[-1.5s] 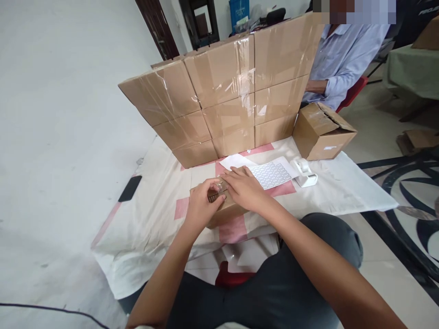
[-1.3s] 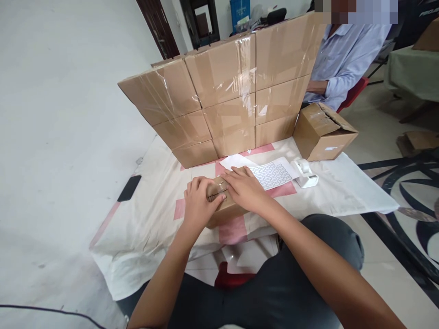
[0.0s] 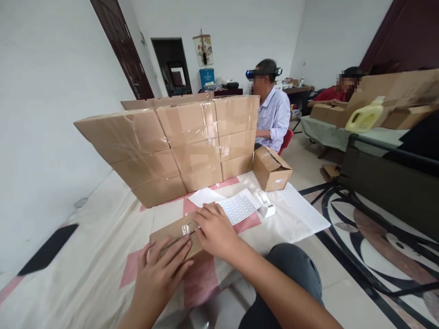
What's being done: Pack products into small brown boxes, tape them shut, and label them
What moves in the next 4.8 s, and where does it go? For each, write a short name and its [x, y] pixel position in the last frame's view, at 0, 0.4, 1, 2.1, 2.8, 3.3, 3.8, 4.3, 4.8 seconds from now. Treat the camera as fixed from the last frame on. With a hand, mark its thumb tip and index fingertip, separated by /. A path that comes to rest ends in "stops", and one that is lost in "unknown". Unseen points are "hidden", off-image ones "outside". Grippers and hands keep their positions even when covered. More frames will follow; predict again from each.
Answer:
small brown cardboard box: [181, 242] [186, 243] [177, 240] [169, 242] stops
white label sheet: [239, 207] [239, 207] [239, 207] [231, 213] [236, 211] [239, 213] [238, 211] [237, 205] [233, 204]
left hand: [185, 256]/[190, 243] [187, 256]/[193, 248] [168, 257]/[174, 245] [212, 261]/[217, 250] [243, 215]/[238, 210] [234, 213]/[237, 218] [234, 212]/[236, 217] [231, 212]/[234, 215] [235, 230]/[235, 233]
right hand: [198, 229]/[192, 219] [199, 229]/[194, 212] [216, 206]/[212, 196] [240, 206]/[236, 197] [246, 211]/[245, 206] [244, 211]/[244, 209] [246, 211]/[246, 208] [253, 199]/[248, 192] [238, 211]/[235, 213]

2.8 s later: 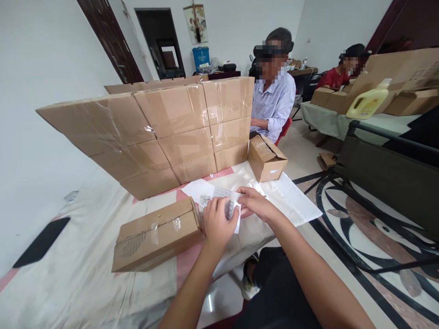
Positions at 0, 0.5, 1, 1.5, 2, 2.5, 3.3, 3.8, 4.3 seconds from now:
small brown cardboard box: [158, 236] [158, 236] [158, 236] [158, 236] [158, 236] [163, 233] [164, 230] [165, 206] [285, 197]
white label sheet: [228, 203] [231, 205] [230, 203] [230, 197] [225, 195] [237, 197] stops
left hand: [235, 207]/[230, 202] [225, 205]/[228, 210] [225, 204]/[228, 208] [222, 204]/[225, 207] [225, 223]/[225, 225] [157, 278]/[153, 281] [155, 262]/[126, 258] [160, 260]/[143, 252] [163, 261]/[156, 253]
right hand: [237, 203]/[236, 198] [235, 204]/[235, 201] [237, 204]/[237, 200] [245, 191]/[241, 183] [229, 203]/[227, 205] [206, 213]/[202, 213] [209, 229]/[199, 212] [211, 235]/[213, 192] [297, 216]/[321, 203]

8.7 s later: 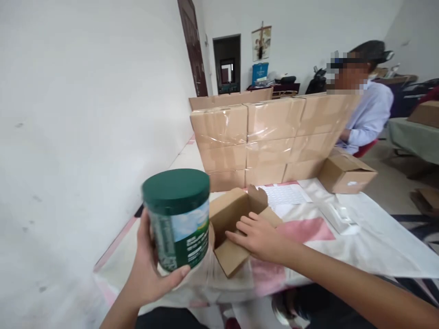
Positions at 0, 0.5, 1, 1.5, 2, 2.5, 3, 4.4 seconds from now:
small brown cardboard box: [237, 228] [248, 253] [246, 246] [253, 245] [255, 248] [255, 247] [256, 237] [254, 235]
green can: [178, 219] [281, 233] [276, 235] [285, 252] [285, 252] hidden hidden hidden
left hand: [184, 260]/[144, 211] [238, 252]/[251, 212] [245, 242]/[255, 235] unknown
right hand: [239, 239]/[225, 233] [253, 275]/[246, 264] [265, 298]/[264, 274] [276, 258]/[262, 228] [302, 283]/[280, 252] [271, 231]/[278, 226] [356, 210]/[354, 217] [348, 213]/[349, 214]

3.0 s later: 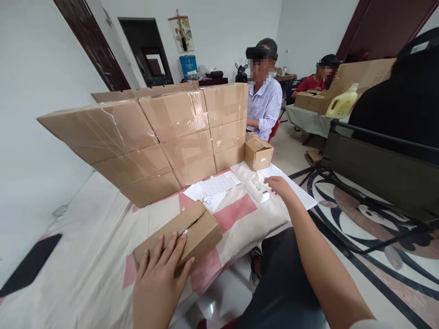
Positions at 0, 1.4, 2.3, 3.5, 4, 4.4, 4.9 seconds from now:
small brown cardboard box: [180, 240] [175, 240] [174, 242] [170, 244] stops
right hand: [263, 179]/[263, 185] [262, 182]/[264, 182] [262, 183]/[273, 187] [261, 190]/[270, 191] [263, 190]/[269, 190] [262, 188]/[274, 191] [261, 190]/[272, 193]

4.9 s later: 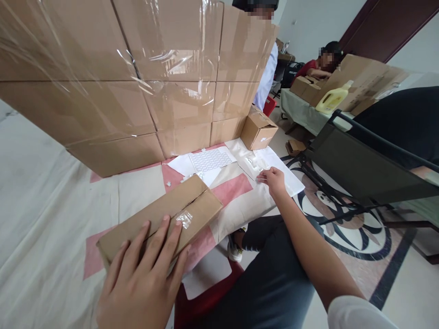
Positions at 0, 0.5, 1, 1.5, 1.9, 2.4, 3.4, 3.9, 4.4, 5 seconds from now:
small brown cardboard box: [161, 226] [162, 225] [166, 223] [171, 224] [170, 225] [172, 226] [150, 241] [113, 246] [154, 242] [157, 227]
strip of clear tape: hidden hidden hidden hidden hidden [264, 174] [218, 193] [102, 245] [122, 250] [167, 224]
left hand: [179, 248]/[178, 219] [168, 257]/[183, 230] [179, 248]/[179, 220] [177, 241]/[180, 219] [178, 240]/[181, 219] [177, 240]/[181, 219] [166, 250]/[175, 239] [120, 239]/[130, 250] [141, 245]/[149, 250] [172, 224]/[179, 220]
right hand: [261, 171]/[272, 175] [262, 169]/[268, 177] [261, 168]/[271, 178] [263, 170]/[271, 176] [265, 172]/[272, 178] [263, 172]/[270, 177] [217, 197]/[217, 183] [160, 232]/[145, 213] [182, 207]/[174, 189] [185, 204]/[175, 189]

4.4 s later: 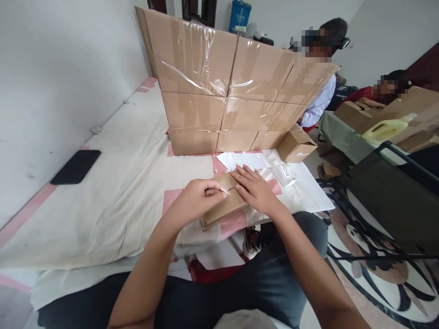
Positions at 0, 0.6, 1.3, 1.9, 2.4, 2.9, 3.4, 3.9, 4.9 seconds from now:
small brown cardboard box: [221, 201] [219, 195] [222, 193] [220, 196] [220, 196] [218, 201] [212, 198] [200, 195] [200, 195]
white label sheet: [250, 161] [250, 161] [250, 161] [250, 161] [250, 161] [250, 161] [249, 161] [255, 154] [306, 162]
strip of clear tape: [224, 191] [234, 191] [234, 189] [234, 187] [234, 188] [218, 181] stops
left hand: [226, 195]/[225, 201] [232, 194]/[234, 194] [234, 193]/[231, 191] [234, 187]/[224, 167] [232, 179]/[227, 178] [221, 183]/[216, 184] [201, 221]/[216, 190] [206, 220]/[227, 212] [301, 180]/[292, 184]
right hand: [237, 186]/[231, 174] [240, 185]/[232, 174] [237, 188]/[232, 174] [237, 188]/[231, 174] [237, 188]/[231, 173] [260, 162]/[256, 153] [257, 163]/[265, 156] [266, 155]/[270, 149] [313, 174]/[315, 156]

